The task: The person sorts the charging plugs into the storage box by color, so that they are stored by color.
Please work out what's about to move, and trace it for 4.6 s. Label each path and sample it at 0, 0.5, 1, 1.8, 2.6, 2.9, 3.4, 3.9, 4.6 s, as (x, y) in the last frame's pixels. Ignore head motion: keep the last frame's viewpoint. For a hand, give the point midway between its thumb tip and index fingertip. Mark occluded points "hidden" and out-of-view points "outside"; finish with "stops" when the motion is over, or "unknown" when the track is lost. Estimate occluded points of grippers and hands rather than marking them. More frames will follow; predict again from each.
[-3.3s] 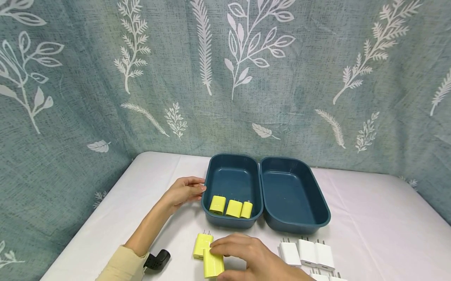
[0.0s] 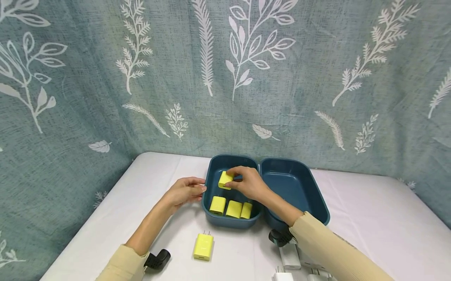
yellow charging plug: (225, 180) (222, 183) (218, 189) stops
right hand: (232, 178) (227, 181) (224, 183) (225, 183) (226, 184) (228, 187) (225, 198) (218, 215) (207, 246)

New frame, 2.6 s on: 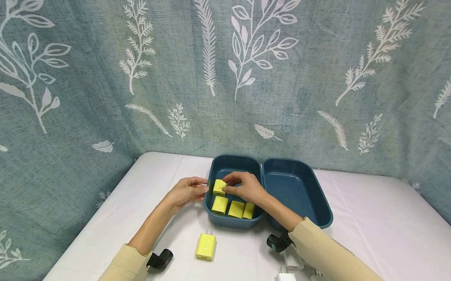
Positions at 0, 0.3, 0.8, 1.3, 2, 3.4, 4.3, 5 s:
yellow charging plug: (206, 247) (206, 247) (206, 247) (206, 247) (205, 248) (205, 247) (207, 249) (215, 244)
right hand: (229, 184) (230, 187) (227, 198) (220, 215) (209, 246) (209, 245) (210, 246) (219, 243)

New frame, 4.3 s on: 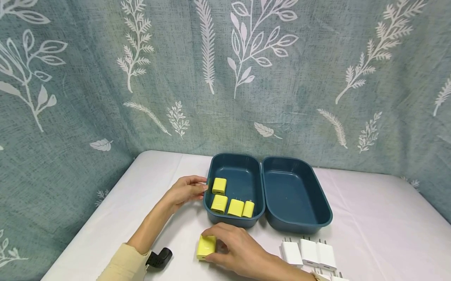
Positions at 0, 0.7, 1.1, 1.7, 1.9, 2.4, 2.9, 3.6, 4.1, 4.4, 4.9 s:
yellow charging plug: (206, 247) (214, 243) (217, 238) (224, 229) (226, 222) (234, 203) (238, 186) (238, 180) (235, 185) (234, 186) (231, 188)
right hand: (210, 244) (218, 242) (223, 238) (229, 229) (231, 222) (238, 203) (243, 186) (243, 178) (238, 183) (236, 184) (233, 185)

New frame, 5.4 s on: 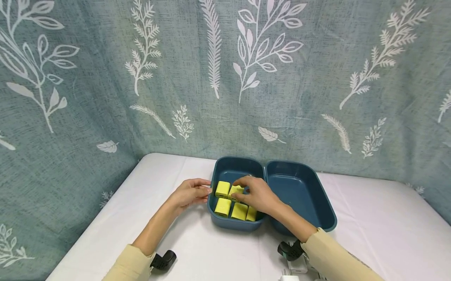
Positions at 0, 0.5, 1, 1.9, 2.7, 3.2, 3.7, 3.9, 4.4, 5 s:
right hand: (237, 188) (242, 194) (253, 201) (274, 232) (288, 280) outside outside outside (289, 280) (296, 275)

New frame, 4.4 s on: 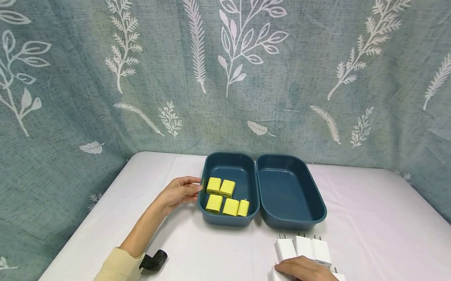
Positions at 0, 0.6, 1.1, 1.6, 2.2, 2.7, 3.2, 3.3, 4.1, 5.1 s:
white charging plug: (280, 275) (283, 271) (287, 255) (286, 238) (287, 214) (286, 205) (278, 201) (275, 202) (272, 205) (272, 209)
right hand: (279, 274) (286, 268) (287, 251) (288, 237) (289, 213) (287, 204) (278, 199) (276, 199) (273, 203) (278, 199)

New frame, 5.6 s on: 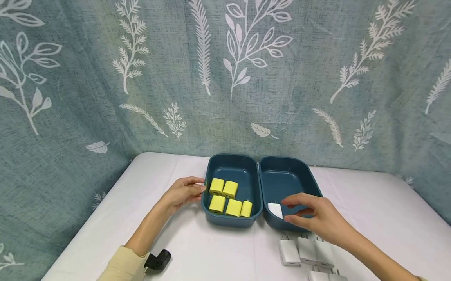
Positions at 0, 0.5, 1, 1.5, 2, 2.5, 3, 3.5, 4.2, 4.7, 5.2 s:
white charging plug: (290, 253) (290, 253) (290, 253) (288, 252) (286, 251) (283, 250) (282, 249) (283, 250) (288, 247) (290, 241) (290, 239)
right hand: (286, 208) (291, 225) (288, 240) (289, 245) (287, 249) (284, 248) (285, 248) (285, 247) (292, 242) (294, 238) (295, 235)

